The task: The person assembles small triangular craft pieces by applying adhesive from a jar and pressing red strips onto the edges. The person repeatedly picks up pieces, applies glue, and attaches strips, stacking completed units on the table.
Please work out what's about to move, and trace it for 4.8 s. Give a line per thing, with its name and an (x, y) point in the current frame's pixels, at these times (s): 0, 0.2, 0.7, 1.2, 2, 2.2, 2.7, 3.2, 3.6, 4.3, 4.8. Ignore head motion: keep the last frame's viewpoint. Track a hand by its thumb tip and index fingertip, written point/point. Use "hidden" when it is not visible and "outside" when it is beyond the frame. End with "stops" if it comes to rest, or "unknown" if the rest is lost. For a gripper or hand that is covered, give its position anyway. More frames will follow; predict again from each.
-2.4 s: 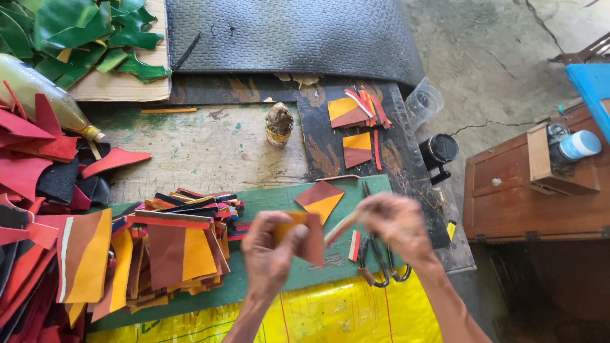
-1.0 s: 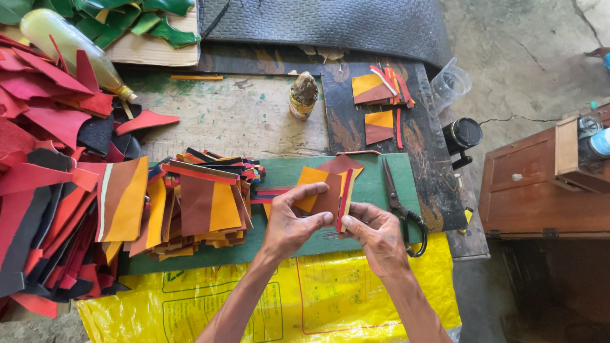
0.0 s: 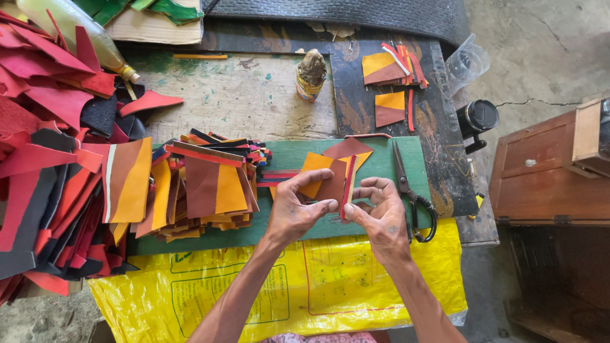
brown and yellow leather piece: (323, 178) (324, 178) (324, 179) (325, 186) (328, 199) (327, 198) (327, 199) (328, 203) (330, 223) (327, 229) (326, 231)
red and cream strip: (348, 188) (349, 186) (348, 188) (350, 192) (352, 211) (350, 210) (349, 212) (349, 215) (353, 225) (350, 231) (349, 233)
left hand: (339, 205)/(330, 174) (338, 208)/(330, 174) (336, 209)/(330, 174) (337, 205)/(332, 182) (338, 214)/(333, 191) (337, 211)/(332, 190) (340, 213)/(332, 191) (338, 211)/(335, 191) (337, 230)/(347, 189) (339, 227)/(345, 205) (338, 230)/(344, 206)
right hand: (349, 207)/(362, 184) (345, 209)/(345, 194) (341, 214)/(343, 191) (348, 212)/(347, 189) (352, 218)/(353, 193) (351, 217)/(354, 192) (350, 218)/(352, 194) (350, 215)/(355, 193) (351, 226)/(355, 203) (352, 225)/(352, 206) (349, 228)/(350, 209)

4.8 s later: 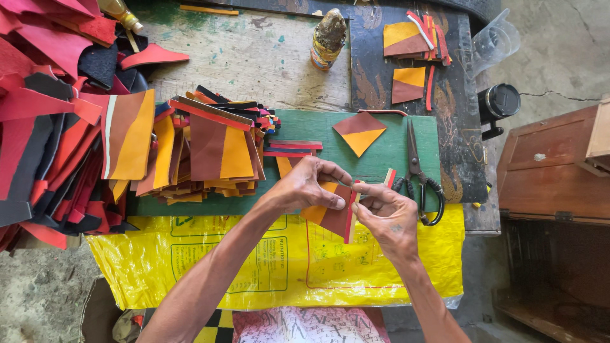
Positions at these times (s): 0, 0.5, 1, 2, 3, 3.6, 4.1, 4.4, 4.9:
brown and yellow leather piece: (329, 208) (330, 211) (326, 216) (323, 221) (324, 219) (329, 219) (324, 231) (322, 205) (307, 180)
red and cream strip: (353, 212) (352, 217) (348, 221) (346, 226) (347, 219) (349, 217) (337, 214) (329, 184) (312, 156)
left hand: (342, 207)/(349, 184) (343, 211)/(350, 185) (343, 204)/(346, 184) (340, 201)/(341, 187) (339, 200)/(338, 185) (337, 195)/(326, 198) (322, 208)/(311, 221) (307, 226)/(306, 218) (287, 210)/(278, 188)
right hand: (354, 206)/(355, 187) (354, 210)/(354, 189) (354, 209)/(357, 192) (354, 207)/(354, 195) (350, 201)/(346, 200) (349, 207)/(345, 202) (343, 230)/(351, 202) (347, 193)/(358, 165) (328, 196)/(336, 166)

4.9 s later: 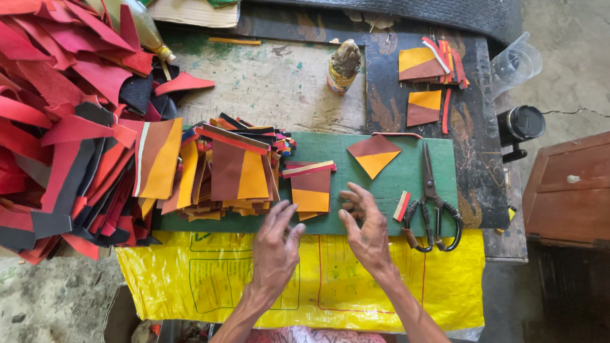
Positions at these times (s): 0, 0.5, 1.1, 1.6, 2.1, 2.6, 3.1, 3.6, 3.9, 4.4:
brown and yellow leather piece: (419, 63) (419, 63) (419, 63) (430, 65) (424, 66) (454, 28) (419, 122) (368, 171) (348, 177) (343, 182)
red strip with pale edge: (436, 55) (436, 55) (436, 55) (449, 58) (442, 58) (473, 7) (441, 105) (399, 173) (421, 180) (385, 190)
left hand: (303, 230)/(295, 208) (337, 224)/(335, 193) (446, 74)/(461, 47) (441, 74)/(450, 58) (447, 71)/(448, 62) (458, 3)/outside (431, 109)/(430, 73) (376, 194)/(376, 176) (362, 194)/(360, 173) (361, 201)/(355, 177)
right hand: (343, 216)/(352, 187) (390, 210)/(393, 191) (485, 93)/(494, 72) (470, 76)/(473, 54) (461, 77)/(473, 57) (453, 77)/(461, 56) (432, 121)/(436, 102) (399, 172)/(399, 163) (427, 182)/(437, 173) (390, 204)/(398, 188)

